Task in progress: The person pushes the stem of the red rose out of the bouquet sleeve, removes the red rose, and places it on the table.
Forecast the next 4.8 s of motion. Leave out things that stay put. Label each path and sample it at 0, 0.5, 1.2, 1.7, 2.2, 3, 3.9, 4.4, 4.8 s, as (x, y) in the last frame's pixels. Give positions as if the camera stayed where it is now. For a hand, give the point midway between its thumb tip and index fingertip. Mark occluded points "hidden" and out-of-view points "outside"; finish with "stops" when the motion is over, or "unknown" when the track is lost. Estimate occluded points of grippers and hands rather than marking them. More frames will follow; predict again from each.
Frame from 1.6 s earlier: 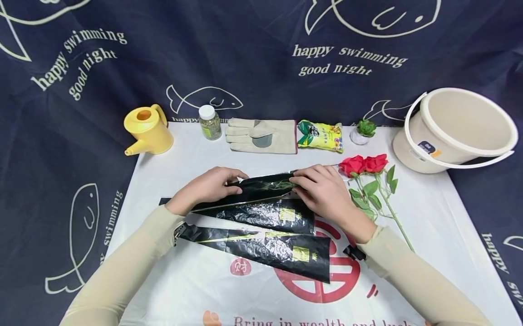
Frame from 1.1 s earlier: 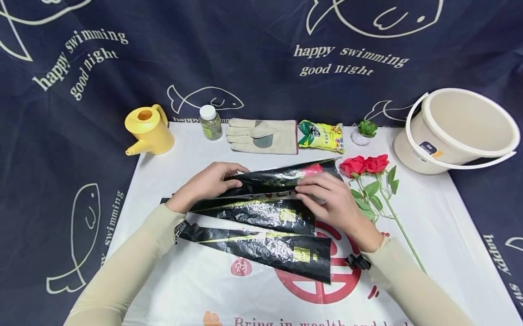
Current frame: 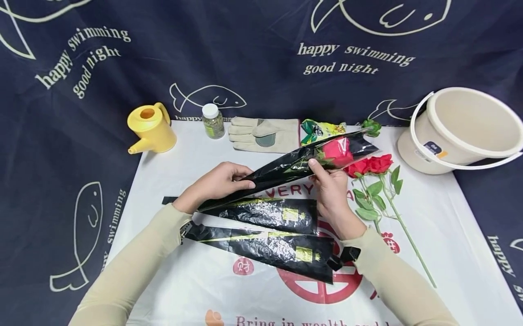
black plastic bouquet sleeve: (286, 168) (282, 167) (283, 167) (290, 161) (289, 161) (293, 160) (298, 158) (296, 164) (296, 166)
red rose with leafy stem: (304, 163) (304, 164) (313, 160) (320, 154) (323, 151) (328, 156) (342, 154) (352, 160) (356, 162)
right hand: (317, 159) (303, 161) (308, 156) (317, 150) (303, 158) (302, 159) (306, 159) (287, 168) (289, 166)

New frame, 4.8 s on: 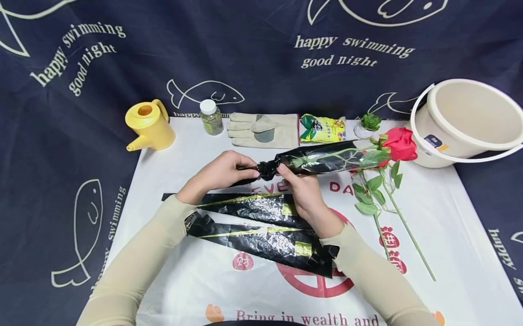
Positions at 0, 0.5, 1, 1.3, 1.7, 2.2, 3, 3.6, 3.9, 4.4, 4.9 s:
black plastic bouquet sleeve: (294, 161) (298, 157) (298, 157) (297, 161) (297, 160) (295, 159) (282, 163) (279, 165) (271, 165) (266, 165) (262, 168)
red rose with leafy stem: (355, 157) (371, 153) (369, 158) (375, 159) (385, 165) (382, 152) (381, 150) (368, 158) (354, 153) (340, 154) (335, 158)
left hand: (263, 175) (257, 170) (258, 170) (260, 171) (262, 167) (265, 170) (259, 176) (255, 181) (241, 180) (233, 180) (234, 183)
right hand: (287, 162) (309, 153) (304, 157) (296, 160) (291, 161) (287, 162) (291, 161) (287, 169) (320, 170) (358, 153) (355, 155)

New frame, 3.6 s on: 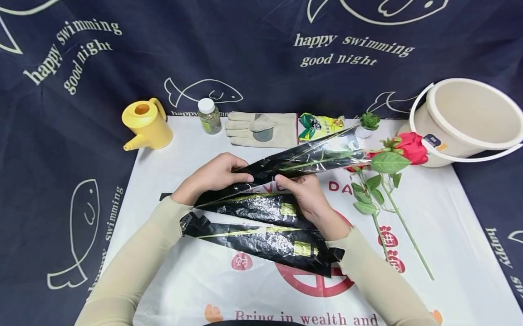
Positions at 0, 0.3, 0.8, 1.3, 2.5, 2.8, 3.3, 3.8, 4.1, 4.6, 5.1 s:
black plastic bouquet sleeve: (278, 165) (270, 164) (265, 164) (261, 168) (248, 195) (241, 190) (241, 192) (241, 193) (242, 193) (251, 192) (252, 189)
red rose with leafy stem: (368, 158) (354, 153) (340, 154) (335, 158) (413, 162) (378, 183) (345, 195) stops
left hand: (254, 181) (240, 180) (232, 180) (233, 183) (204, 202) (205, 202) (207, 203) (207, 205) (211, 205) (221, 202) (226, 186)
right hand: (286, 169) (320, 170) (357, 152) (354, 154) (443, 137) (400, 150) (347, 168) (344, 169) (351, 158) (294, 168) (292, 172)

